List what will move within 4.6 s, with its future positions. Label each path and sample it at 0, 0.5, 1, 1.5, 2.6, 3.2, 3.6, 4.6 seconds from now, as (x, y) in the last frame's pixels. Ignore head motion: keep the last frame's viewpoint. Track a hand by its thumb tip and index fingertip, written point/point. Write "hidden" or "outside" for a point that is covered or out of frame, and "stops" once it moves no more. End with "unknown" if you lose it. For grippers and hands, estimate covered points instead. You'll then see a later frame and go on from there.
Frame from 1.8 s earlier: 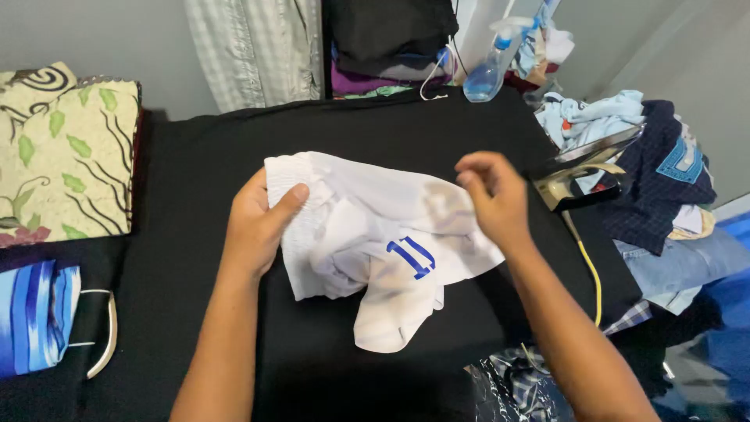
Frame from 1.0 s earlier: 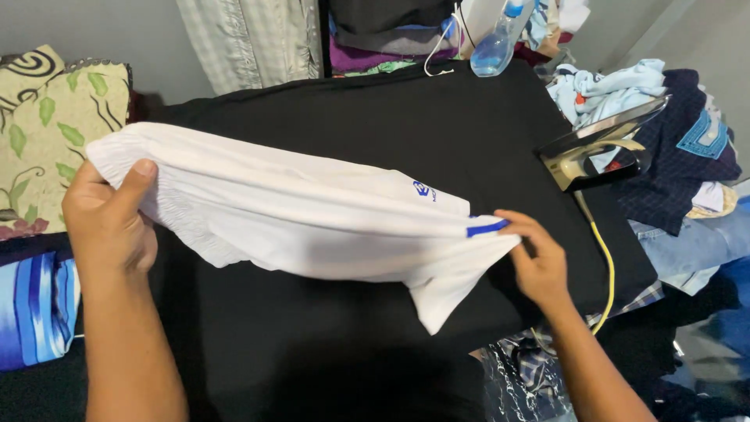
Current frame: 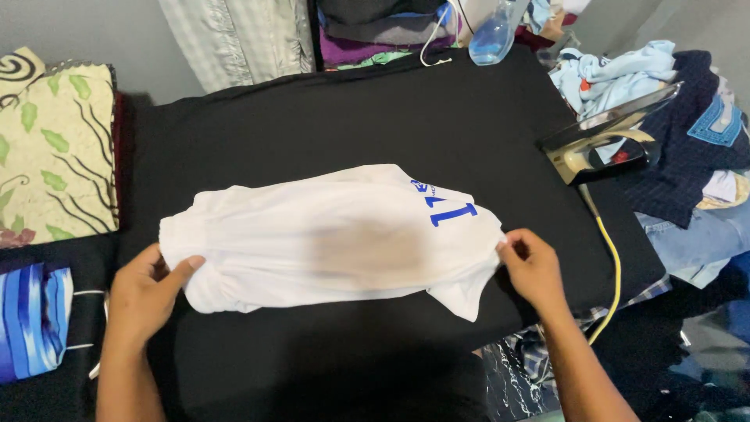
white shorts with blue number 11: (332, 241) (314, 202) (354, 166) (331, 169) (343, 230) (348, 273) (352, 271) (331, 279)
left hand: (196, 260)/(189, 248) outside (43, 81)/outside (45, 118)/outside (202, 273)/(190, 266) (171, 331)/(175, 322) (217, 232)/(194, 230) (181, 280)/(172, 223)
right hand: (501, 245)/(503, 250) (645, 122)/(664, 123) outside (670, 67)/(669, 57) (495, 245)/(508, 236) (546, 270)/(540, 264) (480, 206)/(485, 203) (506, 212)/(495, 208)

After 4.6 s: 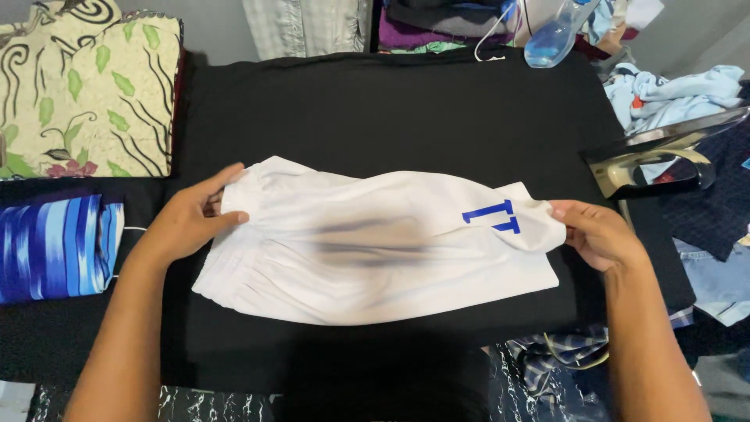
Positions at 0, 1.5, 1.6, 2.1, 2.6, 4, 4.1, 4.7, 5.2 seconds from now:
white shorts with blue number 11: (375, 246) outside (410, 103) (385, 199) (383, 224) (380, 215) (381, 214) (389, 214) (387, 210)
left hand: (243, 220)/(242, 167) outside (172, 158)/(172, 138) (228, 285)/(237, 275) (236, 325)/(248, 311) (478, 303)/(482, 295) (479, 300)/(482, 297) (498, 337)/(507, 284) (480, 281)/(477, 231)
right hand: (554, 213)/(542, 208) outside (724, 152)/(713, 154) (582, 276)/(575, 273) (585, 293)/(577, 283) (564, 264)/(571, 273) (567, 265)/(574, 272) (580, 267)/(581, 268) (526, 249)/(545, 224)

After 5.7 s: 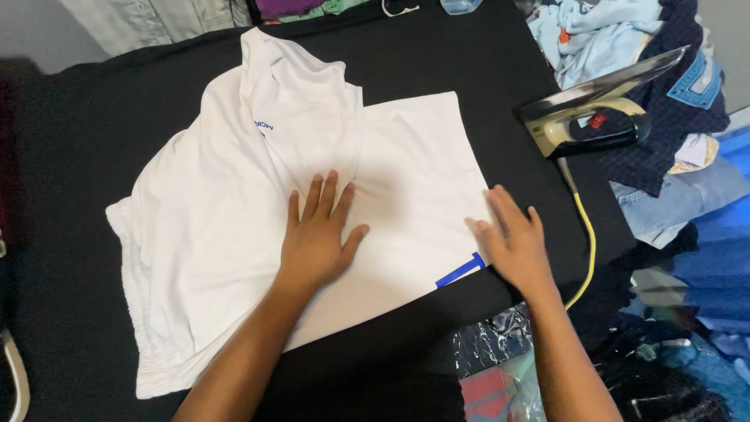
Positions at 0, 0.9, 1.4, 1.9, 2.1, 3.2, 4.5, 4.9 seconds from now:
white shorts with blue number 11: (293, 223) (293, 223) (293, 223) (293, 223) (293, 228) (306, 246) (302, 242) (305, 240)
clothes iron with yellow cord: (593, 114) (496, 153) (440, 194) (441, 200) (438, 199) (451, 200) (461, 188) (458, 179)
left hand: (366, 228)/(350, 189) (355, 231)/(343, 194) (354, 232)/(341, 196) (337, 179)/(324, 142) (338, 115)/(316, 68) (261, 225)/(241, 222) (348, 105)/(343, 109) (346, 105)/(339, 107)
right hand: (488, 219)/(501, 192) (500, 136)/(522, 127) (419, 169)/(439, 154) (415, 184)/(432, 171) (416, 186)/(429, 175) (421, 188)/(432, 173) (434, 168)/(450, 155) (432, 164)/(446, 147)

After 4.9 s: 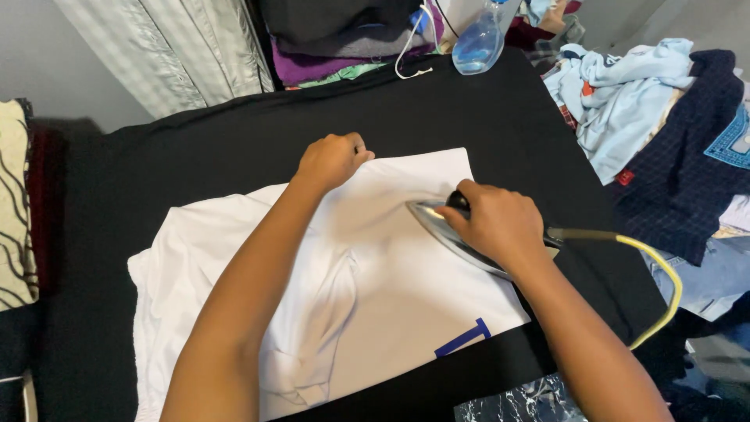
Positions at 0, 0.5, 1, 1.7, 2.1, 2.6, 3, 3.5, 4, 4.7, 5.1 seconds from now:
white shorts with blue number 11: (322, 285) (318, 288) (318, 291) (321, 292) (321, 286) (316, 288) (314, 285) (310, 287) (316, 283) (315, 294) (310, 299)
clothes iron with yellow cord: (471, 232) (457, 216) (448, 225) (454, 228) (457, 216) (458, 228) (481, 214) (482, 203) (460, 217) (435, 208) (427, 203)
left hand: (365, 155)/(358, 156) (332, 183)/(316, 182) (313, 198)/(308, 194) (328, 171)/(328, 177) (330, 162)/(323, 168) (408, 171)/(401, 164) (416, 146)/(408, 147) (360, 170)/(345, 170) (338, 163)/(326, 168) (319, 173)/(307, 180) (290, 198)/(290, 205)
right hand: (446, 215)/(461, 198) (430, 183)/(450, 169) (420, 209)/(434, 194) (427, 211)/(445, 200) (432, 192)/(448, 179) (435, 218)/(446, 202) (461, 191)/(481, 180) (463, 170)/(485, 159) (435, 201)/(450, 187) (408, 193)/(426, 179) (402, 183)/(421, 172)

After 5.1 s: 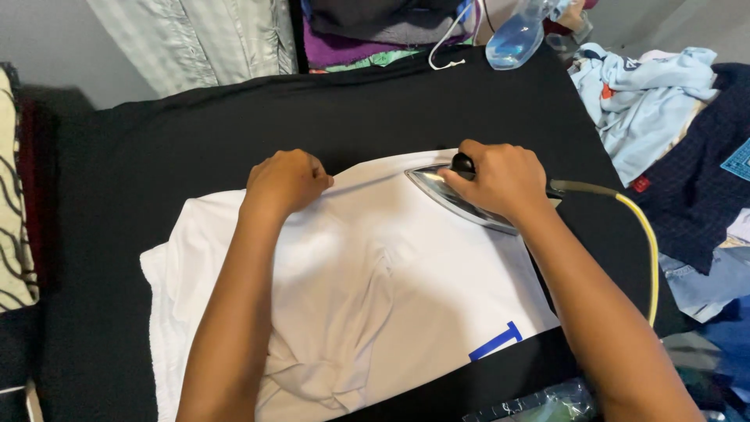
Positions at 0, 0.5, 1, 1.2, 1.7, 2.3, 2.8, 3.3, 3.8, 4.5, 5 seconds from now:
white shorts with blue number 11: (342, 287) (353, 283) (362, 281) (364, 277) (361, 287) (363, 282) (359, 283) (348, 283) stops
left hand: (326, 180)/(323, 188) (278, 185)/(282, 193) (274, 218)/(268, 206) (275, 221)/(267, 201) (287, 216)/(277, 224) (251, 204)/(252, 204) (251, 198)/(247, 203) (363, 168)/(356, 168) (358, 150)/(356, 153) (363, 159)/(359, 160) (355, 143)/(348, 148)

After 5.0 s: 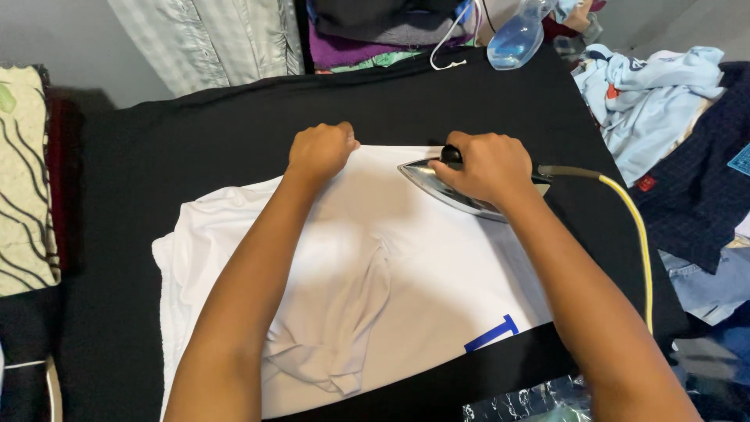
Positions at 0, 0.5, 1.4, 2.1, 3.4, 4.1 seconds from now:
clothes iron with yellow cord: (465, 184) (458, 176) (443, 164) (426, 162) (414, 158) (467, 151)
left hand: (352, 139)/(345, 144) (354, 138)/(336, 146) (336, 164)/(325, 166) (328, 166)/(323, 166) (325, 151)/(321, 160) (322, 154)/(313, 166)
right hand: (435, 163)/(456, 153) (427, 163)/(448, 150) (414, 154)/(435, 144) (394, 151)/(412, 139) (381, 143)/(402, 133) (440, 136)/(460, 122)

